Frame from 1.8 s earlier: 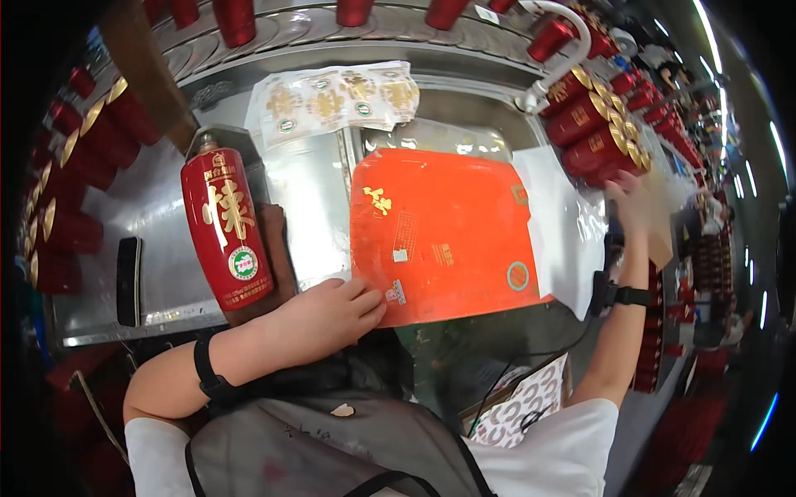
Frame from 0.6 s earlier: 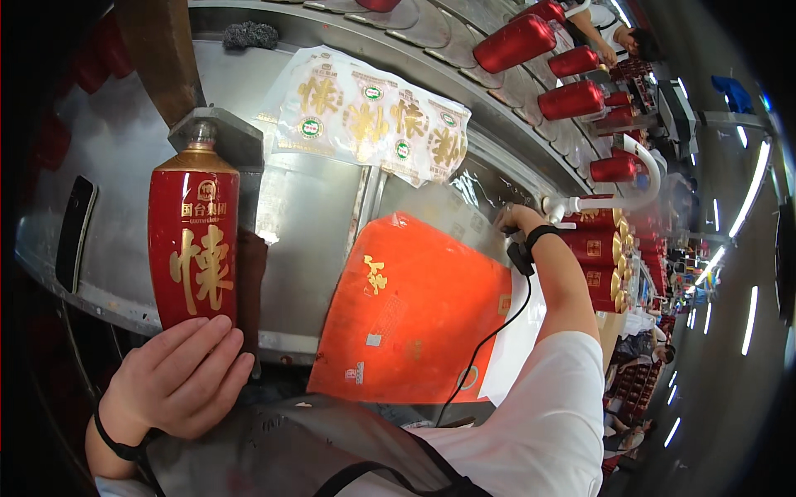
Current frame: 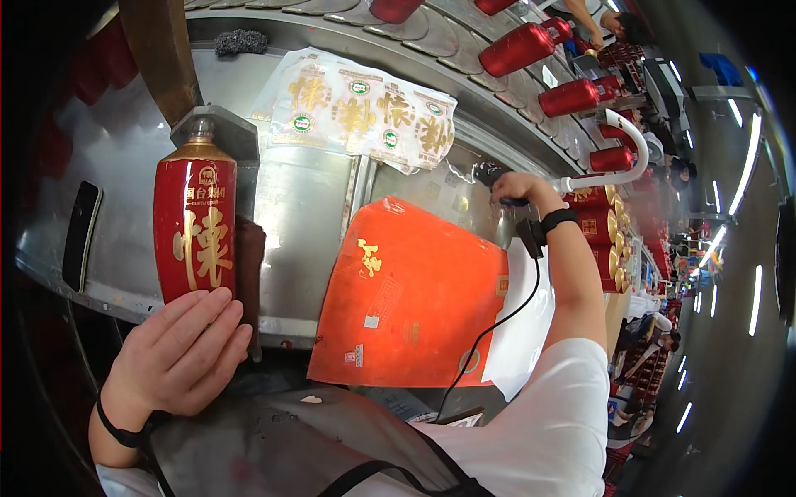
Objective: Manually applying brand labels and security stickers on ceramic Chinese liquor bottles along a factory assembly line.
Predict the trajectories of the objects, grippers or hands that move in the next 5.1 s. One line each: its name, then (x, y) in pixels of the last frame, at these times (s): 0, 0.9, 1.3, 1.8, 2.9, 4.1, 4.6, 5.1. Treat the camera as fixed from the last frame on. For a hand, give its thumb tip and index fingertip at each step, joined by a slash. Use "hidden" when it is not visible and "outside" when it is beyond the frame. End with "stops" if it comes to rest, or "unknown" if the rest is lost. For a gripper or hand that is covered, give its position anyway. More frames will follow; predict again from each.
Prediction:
red ceramic liquor bottle: (195, 230) (192, 241) (197, 242) (206, 213) (238, 236) stops
blue plastic squeegee: (491, 175) (707, 280) (509, 385) (497, 384) (285, 393) (286, 286) (283, 294) (280, 288)
pale pink sheet of square gold decals: hidden (570, 212) (439, 300) (434, 293) (375, 348) stops
small square gold decal: hidden hidden hidden hidden (225, 337) (231, 209) (228, 210) (226, 204)
left hand: (229, 347)/(236, 331) (215, 414)/(218, 408) (203, 422)/(203, 411) (189, 362)/(192, 350) (229, 335)/(161, 224) (226, 269)/(200, 175) (225, 268)/(203, 174) (214, 240)/(204, 173)
right hand: (493, 202)/(491, 206) (705, 224)/(680, 212) (506, 354)/(501, 353) (504, 359)/(502, 357) (238, 319)/(232, 300) (223, 226)/(263, 162) (219, 239)/(262, 161) (221, 223)/(257, 158)

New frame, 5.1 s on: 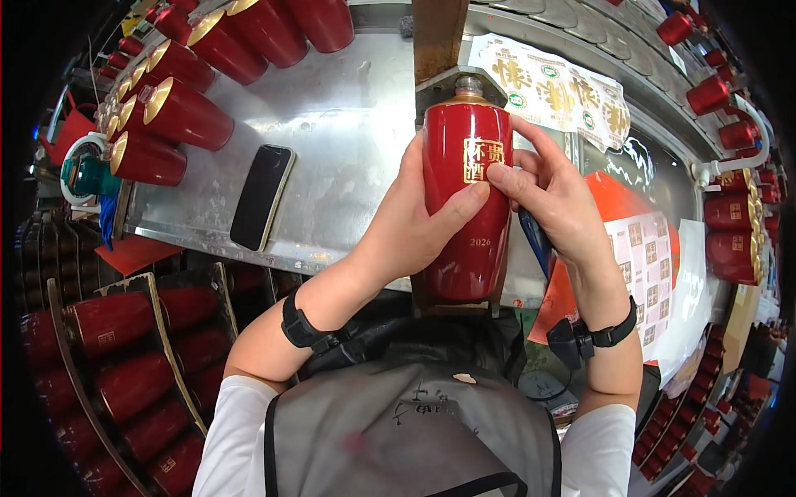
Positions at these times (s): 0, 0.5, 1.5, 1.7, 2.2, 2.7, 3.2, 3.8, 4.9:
blue plastic squeegee: (536, 242) (556, 221) (504, 279) (505, 284) (514, 277) (552, 227) (487, 148) hidden (458, 245)
small square gold decal: (484, 160) (484, 156) (481, 151) (478, 151) (480, 158) (486, 161) (487, 172) (483, 169) (467, 188)
left hand: (481, 190)/(446, 133) (489, 203)/(452, 139) (481, 198)/(459, 135) (481, 191)/(454, 135) (478, 187)/(456, 138) (488, 208)/(452, 132) (493, 233)/(449, 128) (361, 146)/(421, 129) (463, 94)/(481, 120)
right hand: (492, 174)/(501, 125) (566, 201)/(553, 177) (500, 273)/(511, 250) (507, 259)/(511, 241) (482, 221)/(496, 176) (560, 165)/(534, 156) (493, 151)/(488, 122) (484, 289)/(459, 268) (496, 203)/(478, 188)

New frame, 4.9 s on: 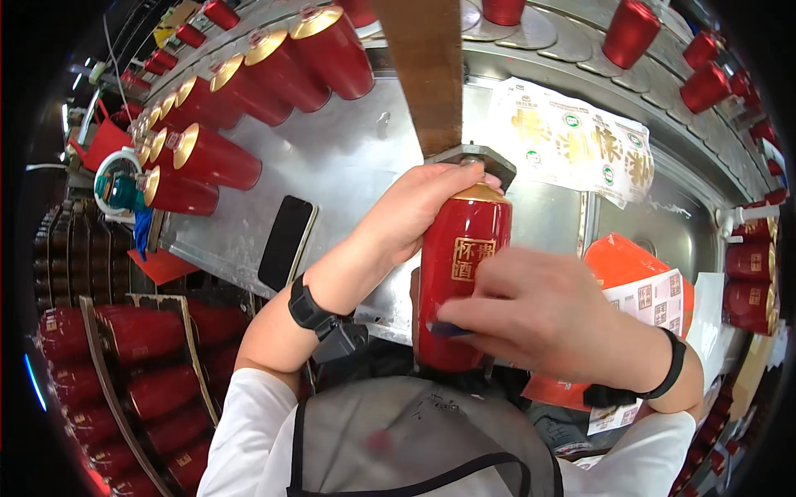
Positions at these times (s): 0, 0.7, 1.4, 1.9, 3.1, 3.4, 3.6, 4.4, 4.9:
red ceramic liquor bottle: (461, 271) (467, 260) (429, 346) outside outside hidden hidden hidden hidden
blue plastic squeegee: (450, 328) (467, 303) hidden hidden (181, 363) (228, 435) (299, 464) (617, 338) (590, 359)
small square gold decal: (474, 260) (484, 230) (441, 316) outside hidden hidden hidden hidden hidden
left hand: (475, 164)/(495, 187) (478, 151)/(496, 173) (405, 251)/(415, 256) unknown
right hand: (492, 288)/(473, 279) (503, 305)/(482, 304) (463, 248)/(465, 230) (158, 439)/(127, 438) (182, 366)/(165, 357) (237, 446)/(223, 427) (309, 475)/(291, 454) (626, 350)/(613, 326) (598, 369)/(588, 337)

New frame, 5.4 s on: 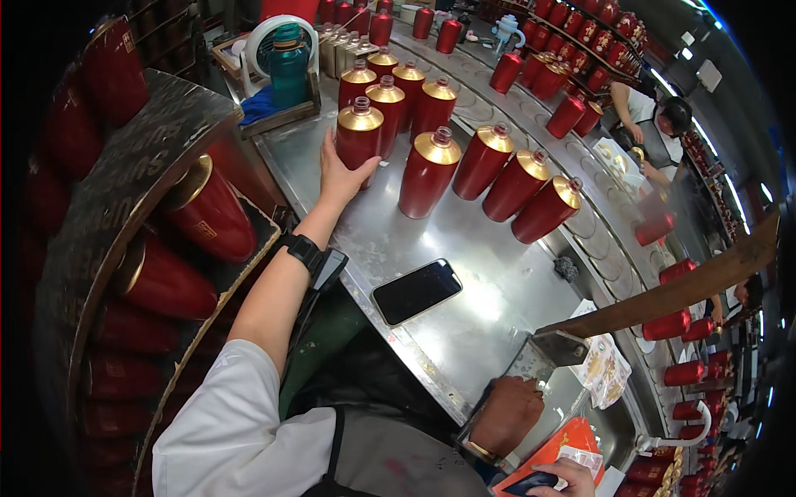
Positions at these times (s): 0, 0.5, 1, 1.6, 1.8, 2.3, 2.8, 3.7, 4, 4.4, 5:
red ceramic liquor bottle: (358, 142) (357, 140) (480, 301) (536, 400) (529, 401) (525, 403) (528, 393) (529, 394) (533, 393) (534, 396) (525, 395)
blue plastic squeegee: (531, 482) (526, 491) (574, 463) (545, 455) (536, 456) (531, 457) (602, 420) (636, 451) (642, 465) (583, 420) (515, 467)
gold calligraphy decal with green seal: hidden hidden hidden hidden hidden hidden (607, 388) (630, 414) (583, 443) (555, 398) (534, 397)
left hand: (376, 159)/(326, 128) (377, 161)/(337, 129) (479, 242)/(501, 247) (557, 381)/(555, 383) (546, 387)/(539, 377) (538, 391)/(537, 355) (533, 396)/(539, 351) (490, 439)/(533, 366) (496, 437)/(538, 363) (523, 440)/(544, 356) (557, 389)/(539, 338)
right hand: (531, 494)/(537, 469) outside/(533, 475) (590, 443)/(579, 443) (555, 419)/(550, 397) (540, 422)/(542, 396) (531, 423)/(545, 401) (607, 392)/(601, 403) (646, 423)/(648, 417) (627, 437)/(624, 431) (572, 385)/(579, 378) (512, 435)/(545, 399)

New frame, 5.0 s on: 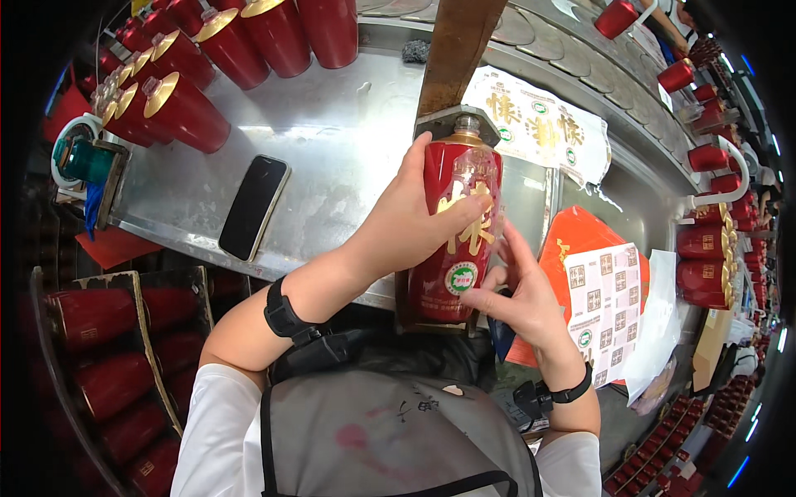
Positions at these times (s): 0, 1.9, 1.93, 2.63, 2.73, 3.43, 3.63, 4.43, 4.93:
red ceramic liquor bottle: (455, 230) (455, 225) (456, 224) (454, 225) (454, 222) (455, 223) (452, 225) (453, 221) (445, 214)
blue plastic squeegee: (501, 333) (505, 313) (505, 314) (552, 238) (559, 200) (561, 181) (548, 191) (470, 296) (491, 304)
gold calligraphy decal with green seal: (466, 226) (466, 214) (467, 210) (467, 204) (463, 206) (466, 209) (462, 209) (471, 206) (454, 196)
left hand: (480, 202)/(426, 148) (469, 209)/(427, 148) (470, 215)/(428, 149) (472, 271)/(420, 159) (470, 282)/(414, 166) (469, 283)/(415, 170) (467, 284)/(411, 173) (444, 310)/(415, 184) (427, 287)/(411, 186)
right hand: (466, 294)/(494, 217) (478, 267)/(491, 207) (477, 268)/(490, 206) (564, 189)/(540, 178) (568, 184)/(562, 157) (545, 185)/(554, 169) (540, 192)/(547, 178) (483, 308)/(470, 287) (490, 303)/(495, 284)

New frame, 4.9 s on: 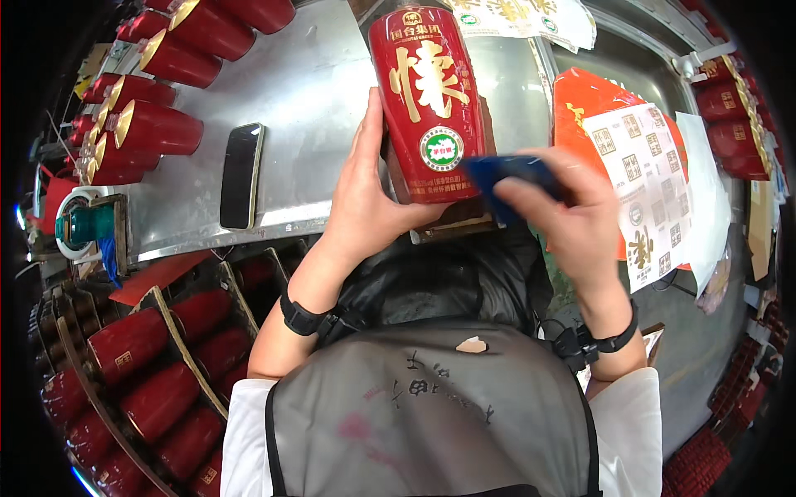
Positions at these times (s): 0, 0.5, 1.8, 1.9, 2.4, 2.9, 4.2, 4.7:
red ceramic liquor bottle: (427, 106) (439, 105) (448, 111) (449, 114) (442, 121) hidden (453, 122) (433, 109)
blue plastic squeegee: (510, 184) (507, 129) outside outside (506, 22) (504, 47) hidden hidden
gold calligraphy decal with green seal: (428, 84) (446, 82) (471, 100) (465, 102) (449, 112) hidden (458, 114) (439, 101)
left hand: (438, 194)/(377, 88) (451, 197)/(382, 86) (455, 214)/(400, 103) (450, 216)/(396, 102) (439, 215)/(396, 102) unknown
right hand: (507, 182)/(508, 160) (528, 133)/(506, 105) (508, 1)/outside (486, 73)/(480, 57) (483, 141)/(456, 127) (487, 159)/(465, 159) (468, 194)/(479, 197) (443, 86)/(429, 87)

